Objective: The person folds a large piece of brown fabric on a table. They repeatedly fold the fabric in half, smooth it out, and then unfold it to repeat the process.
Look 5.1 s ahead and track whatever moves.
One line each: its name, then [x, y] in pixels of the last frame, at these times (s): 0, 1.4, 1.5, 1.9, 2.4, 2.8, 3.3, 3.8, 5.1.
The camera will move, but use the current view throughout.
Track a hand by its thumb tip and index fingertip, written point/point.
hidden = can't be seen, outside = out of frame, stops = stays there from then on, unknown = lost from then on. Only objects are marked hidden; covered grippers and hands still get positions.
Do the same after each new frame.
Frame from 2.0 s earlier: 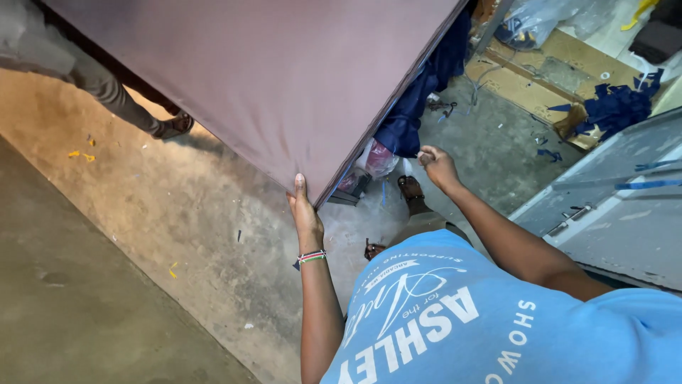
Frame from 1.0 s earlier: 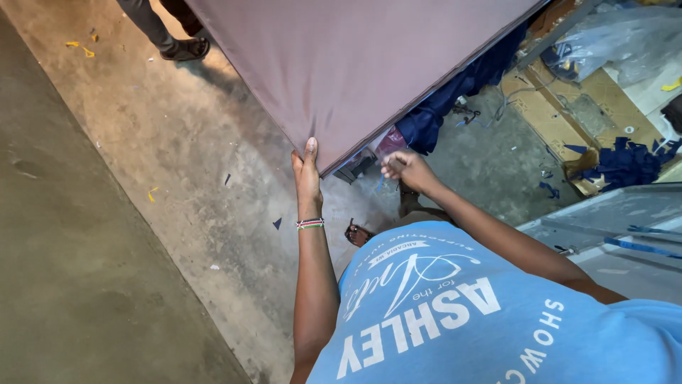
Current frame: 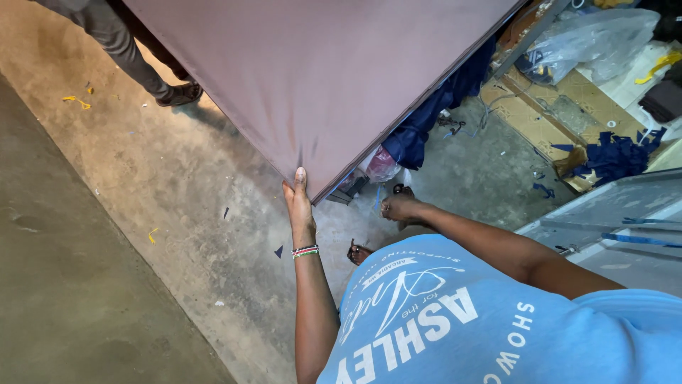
left hand: [304, 166]/[297, 164] [305, 167]/[300, 167] [306, 165]/[302, 166] [307, 171]/[304, 164] [313, 169]/[306, 164] [312, 172]/[310, 163] [310, 247]/[314, 245] [294, 282]/[300, 279] outside
right hand: [381, 215]/[384, 217] [402, 92]/[394, 111] [408, 100]/[404, 125] [403, 128]/[374, 150] [402, 133]/[376, 151] [403, 131]/[380, 150] [362, 195]/[355, 199] [319, 292]/[315, 297] [230, 300]/[228, 310]

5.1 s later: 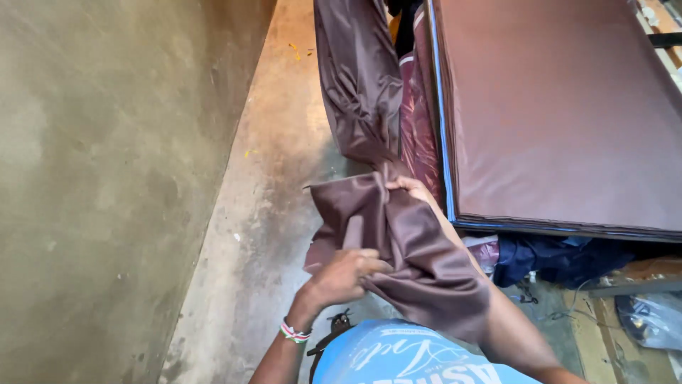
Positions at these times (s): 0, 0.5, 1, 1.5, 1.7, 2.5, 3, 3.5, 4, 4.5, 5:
brown fabric sheet: [378, 181] [363, 192] [372, 201] [386, 187] [389, 154] [392, 124] [419, 136] [403, 122] [403, 133] [412, 130] [409, 129]
left hand: [361, 285]/[390, 276] [352, 303]/[365, 298] [344, 311]/[347, 309] [394, 282]/[389, 253] [392, 236]/[390, 235] [380, 218]/[372, 211] [398, 225]/[398, 224] [408, 241]/[409, 244] [406, 246]/[411, 246] [408, 248]/[408, 255] [410, 265]/[414, 273]
right hand: [401, 196]/[389, 202] [409, 259]/[403, 249] [424, 298]/[418, 291] [403, 258]/[410, 251] [389, 259]/[397, 257] [449, 238]/[451, 239] [419, 241]/[417, 238] [427, 258]/[430, 256] [424, 267]/[421, 264] [426, 264]/[419, 258] [418, 274]/[419, 278]

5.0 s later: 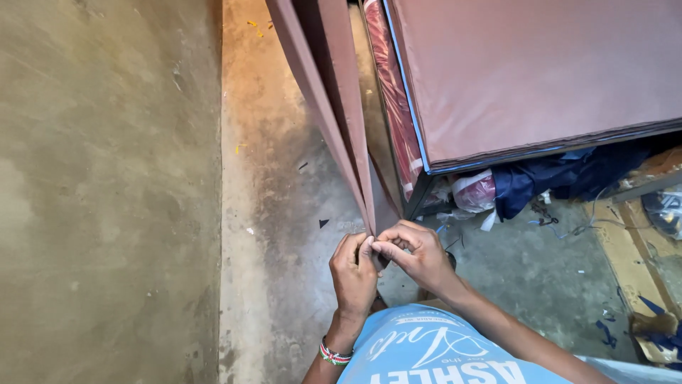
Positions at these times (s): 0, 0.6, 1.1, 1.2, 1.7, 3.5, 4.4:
brown fabric sheet: [332, 101] [341, 161] [335, 184] [330, 185] [333, 183] [247, 151] [514, 61]
left hand: [367, 239]/[374, 245] [362, 236]/[367, 234] [352, 248]/[359, 248] [351, 251]/[357, 247] [352, 259]/[356, 253] outside [371, 152]/[373, 153]
right hand: [376, 246]/[379, 249] [373, 246]/[372, 241] [364, 261]/[363, 258] [363, 263]/[361, 261] [360, 268]/[361, 266] [451, 191]/[459, 201] outside

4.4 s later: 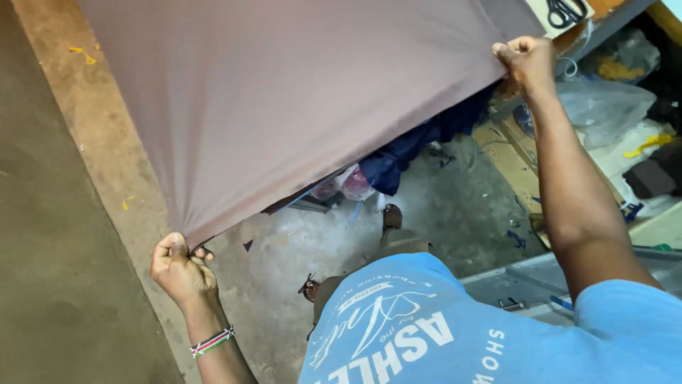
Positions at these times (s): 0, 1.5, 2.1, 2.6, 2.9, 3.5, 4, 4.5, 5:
brown fabric sheet: [288, 85] [325, 60] [308, 65] [319, 44] [326, 61] [362, 58] [340, 48] [322, 27] outside
left hand: [179, 239]/[180, 241] [245, 201]/[245, 201] [440, 102]/[435, 60] [430, 123]/[454, 78] [439, 121]/[453, 79] [269, 129]/[241, 118] [241, 99]/[216, 84] [251, 103]/[224, 91] [255, 101]/[228, 87]
right hand: [494, 46]/[504, 60] [516, 30]/[531, 28] [507, 30]/[521, 19] unknown

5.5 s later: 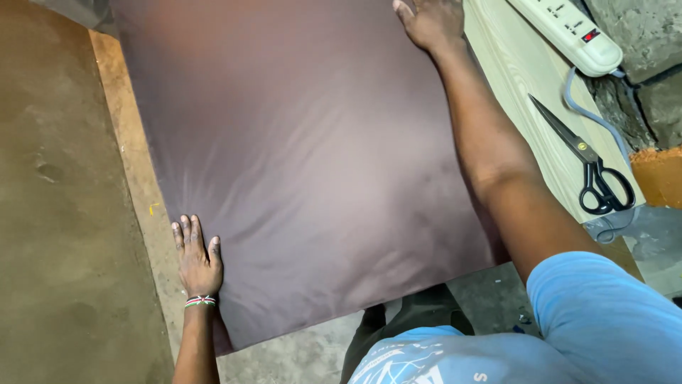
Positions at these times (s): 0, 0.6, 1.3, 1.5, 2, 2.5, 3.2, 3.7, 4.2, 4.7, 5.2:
brown fabric sheet: [309, 149] [312, 144] [318, 143] [328, 161] [320, 175] [322, 162] stops
left hand: [214, 238]/[193, 217] [216, 232]/[195, 212] [216, 238]/[196, 221] [214, 240]/[198, 221] [217, 271]/[197, 254] [229, 278]/[227, 267] [222, 291]/[227, 279] [222, 288]/[225, 278] [209, 299]/[217, 285] [214, 302]/[205, 281] [229, 320]/[210, 297]

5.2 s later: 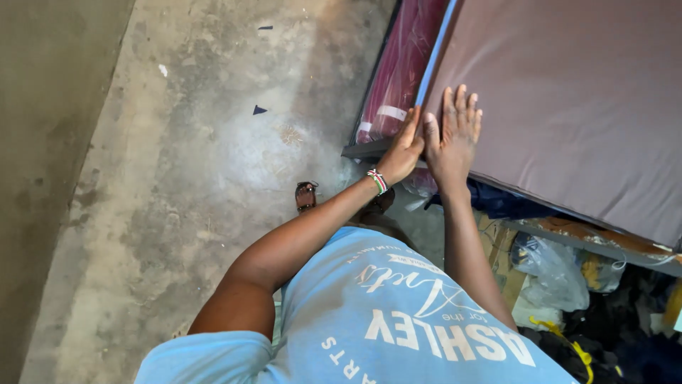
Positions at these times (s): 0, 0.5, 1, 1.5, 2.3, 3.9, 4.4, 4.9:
brown fabric sheet: hidden hidden hidden hidden hidden outside outside [405, 89]
left hand: [422, 139]/[421, 105] [415, 120]/[408, 108] [428, 114]/[407, 111] [417, 123]/[398, 124] [410, 135]/[397, 132] unknown
right hand: [427, 117]/[448, 90] [424, 120]/[444, 90] [423, 121]/[440, 91] [420, 124]/[438, 96] [414, 128]/[434, 100] [420, 124]/[440, 95] [425, 135]/[440, 109] [490, 73]/[434, 19]

